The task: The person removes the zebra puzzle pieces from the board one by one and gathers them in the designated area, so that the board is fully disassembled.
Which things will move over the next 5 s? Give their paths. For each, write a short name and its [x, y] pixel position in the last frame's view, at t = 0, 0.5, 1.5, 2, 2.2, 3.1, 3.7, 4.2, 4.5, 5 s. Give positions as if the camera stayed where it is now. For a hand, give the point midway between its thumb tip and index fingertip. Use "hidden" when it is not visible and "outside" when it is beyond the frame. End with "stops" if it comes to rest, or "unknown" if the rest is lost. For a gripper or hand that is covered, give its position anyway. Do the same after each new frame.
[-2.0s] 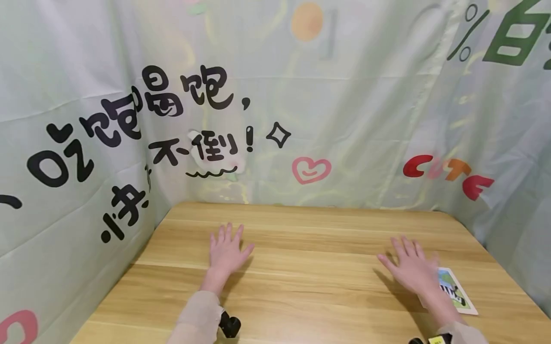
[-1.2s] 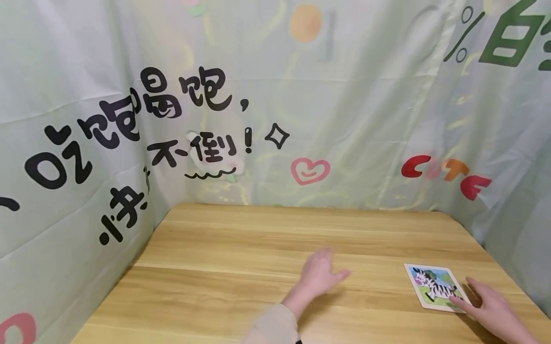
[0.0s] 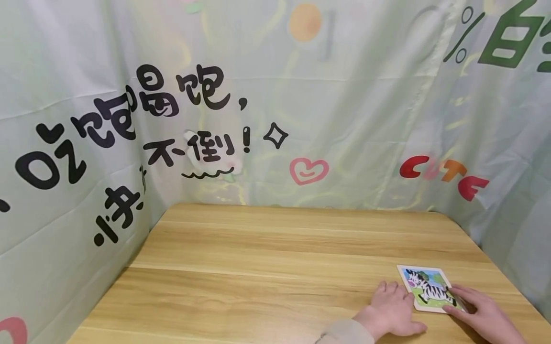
zebra puzzle board: [430, 290] [421, 290] [341, 283] [305, 282] stops
blue puzzle piece with zebra ear: [409, 273] [403, 275] [328, 268] [293, 268] stops
puzzle piece with zebra mane: [422, 275] [415, 277] [339, 270] [305, 270] stops
puzzle piece with tree and sky: [436, 278] [429, 279] [351, 273] [317, 272] [317, 273] hidden hidden hidden hidden hidden
puzzle piece with pink zebra muzzle: [414, 284] [408, 285] [328, 277] [293, 278] stops
left hand: [428, 313] [418, 311] [335, 296] [299, 296] [298, 298] [306, 312] [306, 316] unknown
right hand: [453, 298] [446, 299] [363, 294] [329, 294] [328, 296] [307, 269] [297, 272] stops

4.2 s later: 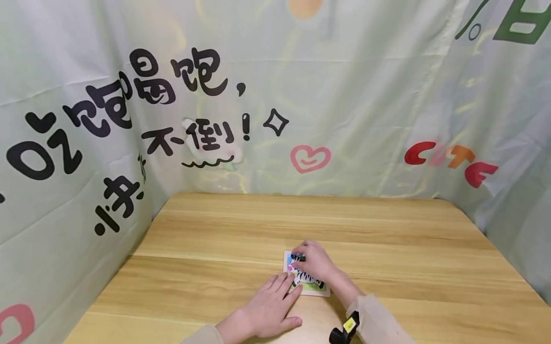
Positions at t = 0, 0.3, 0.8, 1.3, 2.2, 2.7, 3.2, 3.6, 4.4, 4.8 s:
blue puzzle piece with zebra ear: [294, 258] [294, 258] [293, 259] [293, 258] [292, 256] [293, 255] [318, 249] [356, 257] [351, 258] [351, 259]
right hand: [297, 260] [297, 261] [297, 261] [297, 261] [295, 259] [297, 255] [321, 248] [358, 257] [354, 260] [327, 254]

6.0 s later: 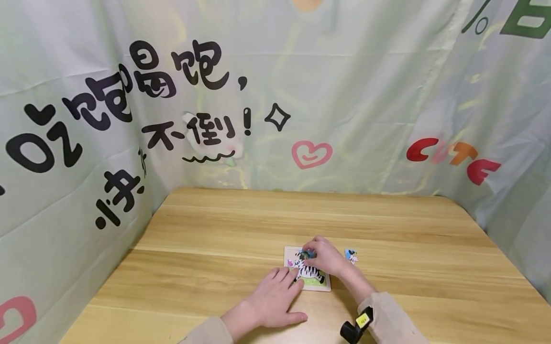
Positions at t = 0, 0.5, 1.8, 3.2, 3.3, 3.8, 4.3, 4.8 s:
puzzle piece with zebra mane: [307, 254] [307, 254] [306, 253] [304, 254] [308, 253] [348, 250] [369, 257] [368, 255]
right hand: [307, 259] [308, 259] [307, 258] [311, 253] [313, 251] [355, 249] [378, 257] [375, 254]

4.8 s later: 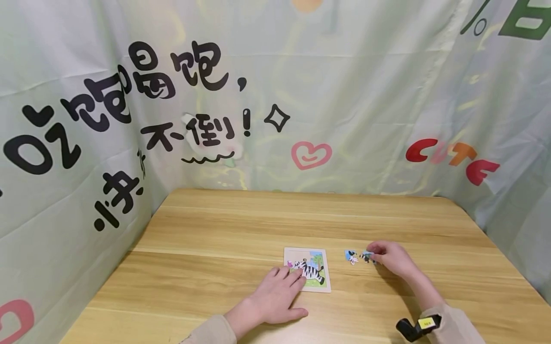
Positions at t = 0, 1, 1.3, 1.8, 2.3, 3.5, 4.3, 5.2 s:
right hand: [375, 255] [337, 247] [324, 254] [320, 258] [321, 262] [317, 260] stops

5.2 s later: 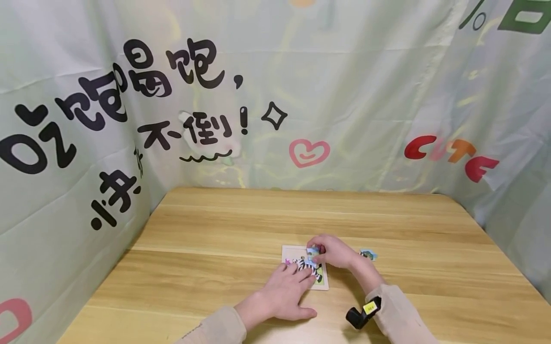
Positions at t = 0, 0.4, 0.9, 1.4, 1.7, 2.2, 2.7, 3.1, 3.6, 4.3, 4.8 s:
puzzle piece with tree and sky: [313, 253] [314, 252] [324, 246] [366, 246] [386, 255] stops
left hand: [323, 297] [322, 297] [321, 297] [322, 297] [322, 297] [322, 297] [322, 297] [322, 297] [311, 299] [309, 307] [310, 306]
right hand: [314, 255] [317, 252] [329, 246] [369, 242] [389, 253] [390, 255] [390, 255] [388, 254] [351, 241] [299, 260] [299, 265]

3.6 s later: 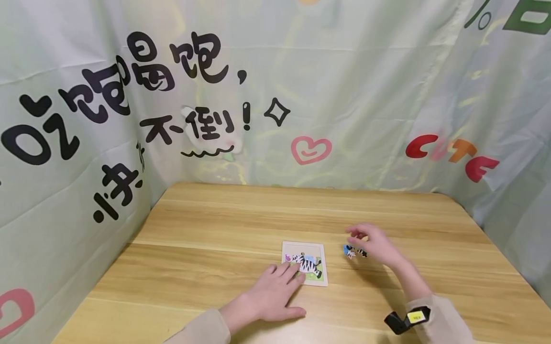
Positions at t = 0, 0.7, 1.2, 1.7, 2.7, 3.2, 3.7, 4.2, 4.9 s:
puzzle piece with pink zebra muzzle: [291, 258] [291, 258] [291, 258] [293, 258] [294, 259] [293, 258] [294, 257] [321, 251] [353, 265]
right hand: [352, 238] [299, 256] [299, 261] [298, 262] [299, 263] [300, 262] [302, 258] [328, 253] [361, 268]

